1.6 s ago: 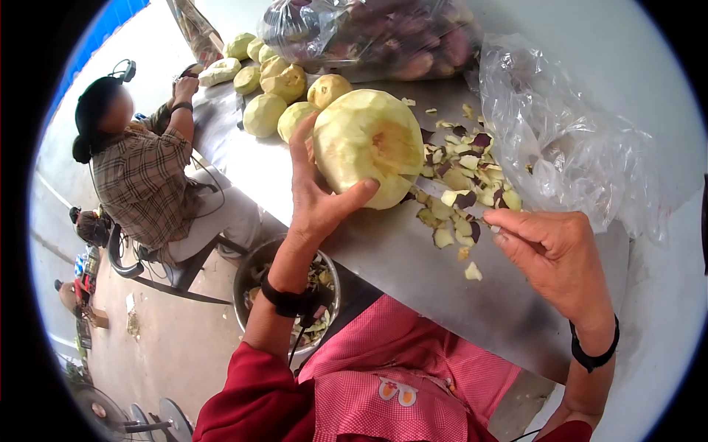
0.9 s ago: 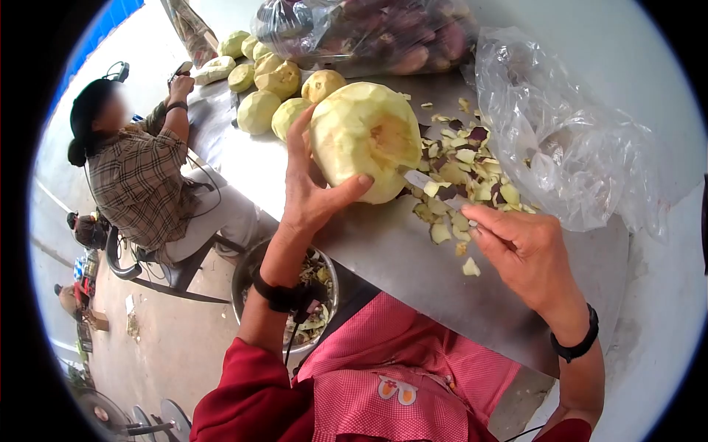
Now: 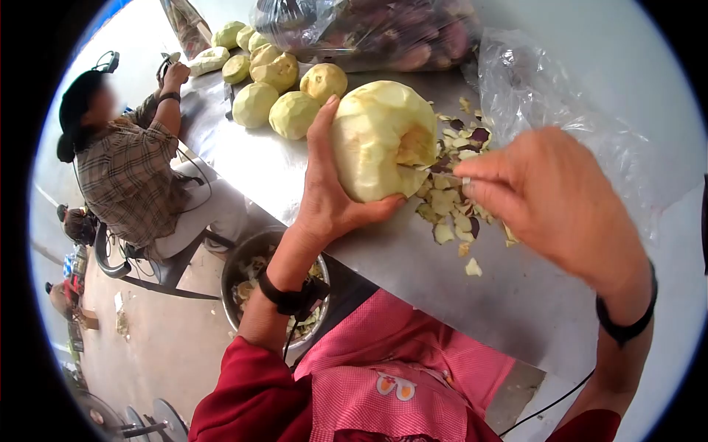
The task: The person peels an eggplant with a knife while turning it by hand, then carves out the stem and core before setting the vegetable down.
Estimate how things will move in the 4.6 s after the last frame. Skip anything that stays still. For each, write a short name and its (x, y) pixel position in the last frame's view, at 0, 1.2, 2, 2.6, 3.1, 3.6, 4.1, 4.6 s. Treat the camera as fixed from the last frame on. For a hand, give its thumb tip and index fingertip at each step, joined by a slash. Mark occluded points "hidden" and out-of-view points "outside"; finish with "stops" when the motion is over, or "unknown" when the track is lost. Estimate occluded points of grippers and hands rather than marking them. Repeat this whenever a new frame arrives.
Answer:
large peeled eggplant: (384, 140) (380, 134) (377, 135) (375, 136) (382, 138) (359, 132) (379, 132) (382, 130)
paring knife: (445, 175) (459, 200) (450, 207) (450, 210) (447, 212) (460, 206) (461, 222) (471, 207)
left hand: (398, 194)/(334, 93) (401, 181)/(326, 103) (401, 180)/(324, 108) (398, 179)/(320, 109) (402, 182)/(335, 108) (365, 153)/(305, 108) (376, 158)/(328, 98) (387, 156)/(339, 94)
right hand: (484, 175)/(472, 154) (484, 226)/(480, 203) (467, 231)/(462, 212) (465, 235)/(460, 219) (459, 236)/(456, 225) (470, 225)/(466, 213) (484, 256)/(481, 226) (495, 246)/(489, 217)

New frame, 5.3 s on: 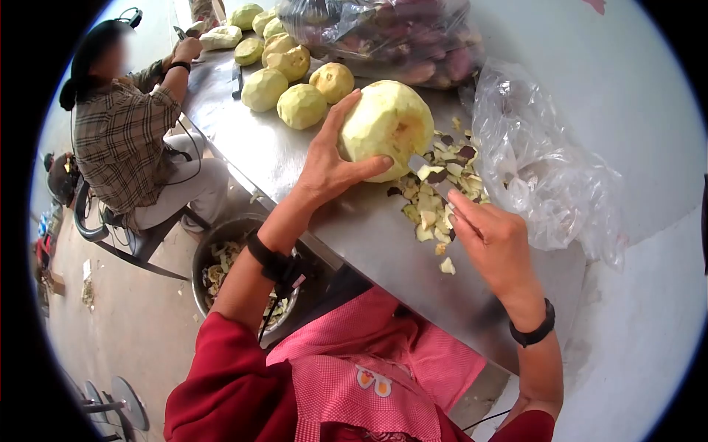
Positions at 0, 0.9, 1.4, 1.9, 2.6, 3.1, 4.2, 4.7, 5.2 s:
large peeled eggplant: (386, 129) (393, 132) (391, 130) (390, 129) (381, 135) (380, 135) (384, 132) (405, 135) (407, 136)
paring knife: (442, 186) (450, 177) (456, 200) (455, 195) (459, 198) (443, 200) (433, 166) (447, 191) (460, 193)
left hand: (389, 160)/(359, 94) (393, 179)/(368, 95) (395, 180)/(365, 98) (396, 179)/(368, 96) (380, 146)/(352, 97) (381, 160)/(352, 97) (381, 172)/(355, 97) (401, 165)/(374, 95) (403, 164)/(373, 90)
right hand: (457, 218)/(453, 193) (480, 211)/(476, 187) (475, 233)/(476, 204) (467, 217)/(467, 196) (485, 230)/(484, 201) (464, 233)/(464, 204) (459, 179)/(461, 167) (471, 227)/(466, 200) (486, 235)/(478, 197)

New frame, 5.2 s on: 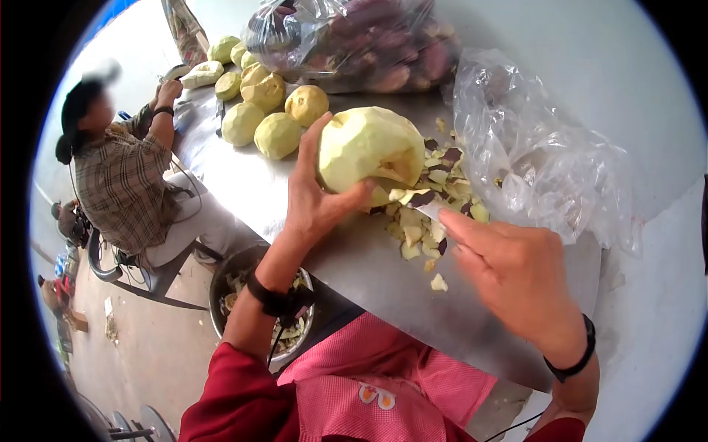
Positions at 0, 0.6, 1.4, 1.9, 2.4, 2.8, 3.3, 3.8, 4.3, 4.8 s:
paring knife: (429, 208) (443, 219) (430, 202) (416, 196) (424, 199) (471, 189) (441, 170) (458, 169) (464, 166) (466, 168)
left hand: (372, 183)/(329, 112) (359, 168)/(326, 124) (368, 174)/(325, 119) (383, 202)/(332, 117) (375, 189)/(322, 118) (376, 187)/(334, 115) (373, 174)/(335, 114) (369, 171)/(334, 115) (363, 172)/(330, 114) (366, 177)/(328, 117)
right hand: (466, 250)/(449, 210) (471, 264)/(464, 231) (449, 233)/(442, 206) (442, 215)/(440, 184) (455, 223)/(447, 194) (506, 211)/(498, 204) (478, 177)/(469, 174) (497, 185)/(489, 170) (504, 185)/(496, 165) (503, 186)/(494, 164)

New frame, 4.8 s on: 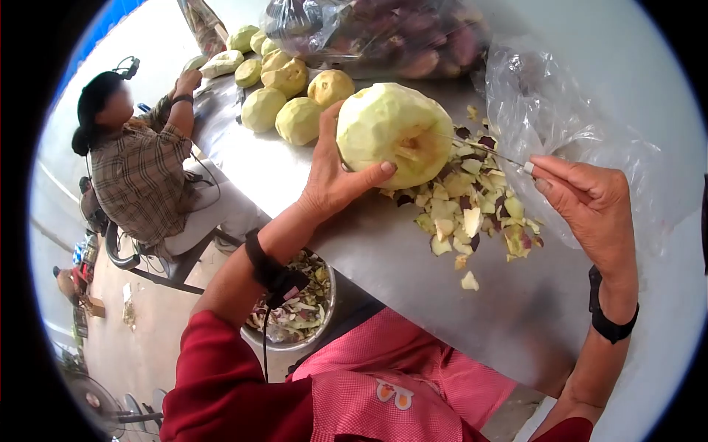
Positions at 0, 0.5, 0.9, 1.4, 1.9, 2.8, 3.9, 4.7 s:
paring knife: (504, 157) (508, 159) (498, 155) (487, 152) (484, 132) (471, 125) (446, 193) (411, 196)
left hand: (394, 164)/(353, 100) (394, 163)/(351, 97) (396, 160)/(353, 99) (397, 163)/(356, 96) (396, 164)/(356, 98) (399, 167)/(357, 98) (394, 165)/(351, 90) (382, 145)/(344, 98)
right hand: (543, 179)/(534, 154) (541, 181)/(535, 156) (536, 179)/(528, 150) (529, 176)/(524, 150) (525, 136)/(515, 128) (509, 114)/(501, 112) (480, 226)/(473, 201) (407, 242)/(411, 200)

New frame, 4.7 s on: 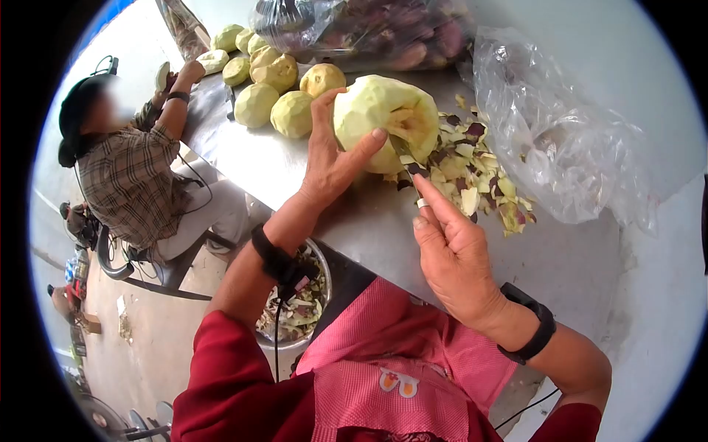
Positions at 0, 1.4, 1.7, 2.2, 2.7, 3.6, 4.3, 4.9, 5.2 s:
large peeled eggplant: (386, 124) (371, 122) (370, 123) (372, 124) (376, 124) (375, 123) (364, 120) (358, 122) (355, 121)
paring knife: (415, 177) (452, 193) (450, 185) (448, 183) (436, 183) (418, 178) (407, 204) (431, 200) (433, 193)
pile of eggplant peelings: (469, 173) (469, 173) (469, 173) (469, 173) (469, 173) (469, 173) (469, 173) (440, 168) (445, 164)
left hand: (384, 131)/(344, 88) (361, 119)/(328, 87) (364, 123)/(329, 86) (370, 128)/(332, 83) (370, 128)/(339, 86) (373, 112)/(339, 84) (354, 108)/(328, 93) (352, 116)/(325, 95) (341, 111)/(314, 100)
right hand: (415, 220)/(414, 181) (483, 230)/(468, 198) (483, 226)/(470, 195) (486, 214)/(467, 190) (449, 199)/(436, 177) (433, 195)/(425, 174) (444, 237)/(432, 214) (465, 224)/(449, 202) (449, 205)/(441, 193)

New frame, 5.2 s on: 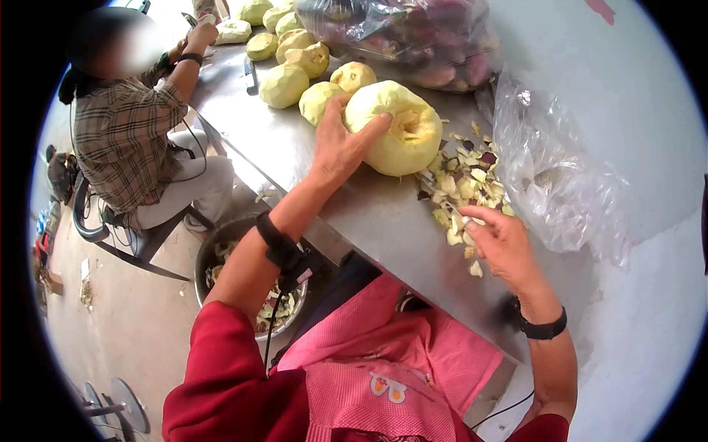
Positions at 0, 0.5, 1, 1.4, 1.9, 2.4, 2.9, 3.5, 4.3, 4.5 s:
large peeled eggplant: (394, 127) (381, 123) (384, 138) (393, 139) (394, 139) (397, 139) (397, 138) (400, 139) stops
paring knife: (454, 208) (466, 259) (495, 173) (482, 190) (481, 179) (475, 170) (473, 153) (461, 160) (469, 145) (464, 154)
left hand: (387, 115)/(355, 96) (355, 101)/(337, 94) (373, 116)/(347, 94) (388, 127)/(361, 95) (394, 134)/(368, 93) (397, 140)/(373, 91) (398, 139)/(376, 90) (406, 154)/(377, 91) stops
right hand: (468, 221)/(459, 209) (489, 279)/(478, 266) (516, 190)/(501, 184) (507, 218)/(497, 200) (509, 208)/(503, 182) (509, 188)/(498, 164) (501, 154)/(490, 143) (489, 179)/(481, 157) (499, 150)/(485, 138) (493, 156)/(479, 146)

